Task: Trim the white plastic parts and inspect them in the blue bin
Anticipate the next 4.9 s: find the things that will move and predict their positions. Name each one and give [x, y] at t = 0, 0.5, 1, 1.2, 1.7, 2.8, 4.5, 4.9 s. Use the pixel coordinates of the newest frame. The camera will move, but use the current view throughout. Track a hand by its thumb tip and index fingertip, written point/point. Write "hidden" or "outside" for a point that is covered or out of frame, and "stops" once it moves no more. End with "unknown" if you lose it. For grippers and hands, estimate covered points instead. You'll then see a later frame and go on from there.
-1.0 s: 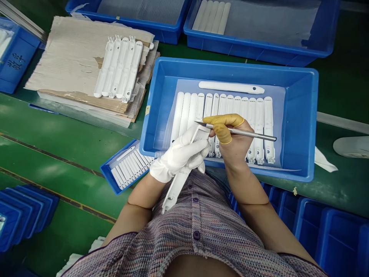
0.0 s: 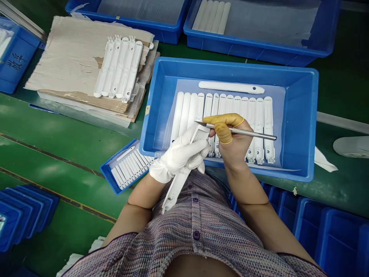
metal craft knife: [235, 130] [236, 131] [236, 129] [236, 130] [254, 131] [227, 122] hidden hidden
long white plastic part: [185, 168] [185, 169] [185, 169] [185, 169] [186, 169] [178, 160] [161, 179] [153, 156]
left hand: [212, 143]/[205, 150] [212, 142]/[205, 150] [212, 142]/[207, 146] [213, 143]/[209, 143] [214, 144]/[220, 120] [200, 134]/[212, 121] [173, 111]/[186, 121] [123, 80]/[169, 110]
right hand: [216, 121]/[211, 125] [213, 122]/[211, 126] [217, 120]/[212, 126] [216, 121]/[212, 126] [253, 122]/[244, 113] [209, 101]/[204, 101] unknown

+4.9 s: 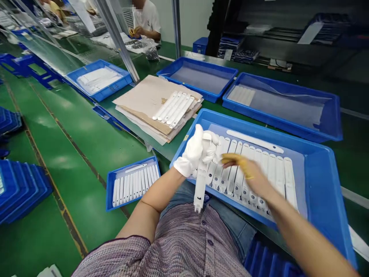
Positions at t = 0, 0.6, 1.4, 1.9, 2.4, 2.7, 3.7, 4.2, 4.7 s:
long white plastic part: [202, 171] [202, 170] [160, 99] [164, 104] stops
long white plastic part: [208, 150] [208, 150] [208, 150] [208, 150] [208, 150] [208, 150] [220, 126] [221, 123] [227, 128]
long white plastic part: [217, 149] [217, 149] [217, 149] [217, 149] [217, 149] [217, 149] [229, 127] [228, 124] [252, 132]
left hand: [199, 121]/[215, 144] [188, 123]/[219, 138] [163, 98]/[165, 98] [166, 99]/[166, 99] unknown

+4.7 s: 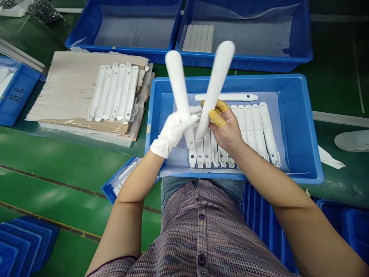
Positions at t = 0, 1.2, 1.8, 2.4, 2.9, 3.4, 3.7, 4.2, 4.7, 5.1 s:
long white plastic part: [181, 100] [188, 106] [181, 104] [168, 127] [163, 137] [158, 140] [161, 130] stops
long white plastic part: [213, 92] [209, 106] [206, 104] [211, 116] [205, 125] [172, 134] [168, 136] [169, 121] stops
long white plastic part: [193, 152] [193, 152] [193, 152] [193, 152] [193, 152] [193, 152] [193, 152] [188, 134] [188, 105] [194, 110]
long white plastic part: [200, 154] [200, 154] [200, 154] [200, 154] [200, 154] [200, 154] [200, 154] [200, 154] [235, 93] [218, 112]
left hand: [201, 116]/[200, 111] [186, 104]/[198, 103] [190, 115]/[198, 125] unknown
right hand: [208, 109]/[206, 100] [209, 105]/[201, 104] [202, 125]/[200, 109] [208, 109]/[207, 102] [203, 115]/[202, 106] [171, 136]/[168, 122] [185, 115]/[181, 113] [182, 89]/[184, 96] [227, 92]/[216, 100] [222, 96]/[205, 102]

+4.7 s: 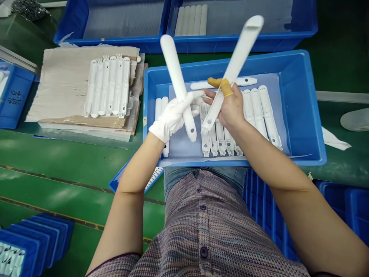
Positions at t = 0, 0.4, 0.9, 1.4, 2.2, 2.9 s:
long white plastic part: [179, 88] [187, 94] [186, 97] [184, 103] [174, 96] hidden
long white plastic part: [232, 75] [212, 93] [208, 89] [204, 95] [195, 92] [201, 113]
left hand: [194, 89]/[204, 93] [187, 95]/[193, 86] [184, 96]/[197, 93] [181, 92]/[195, 93] [184, 101]/[190, 109] unknown
right hand: [222, 74]/[212, 85] [216, 78]/[200, 88] [209, 88]/[202, 92] [207, 89]/[195, 93] [198, 114]/[192, 93] [202, 105]/[202, 94]

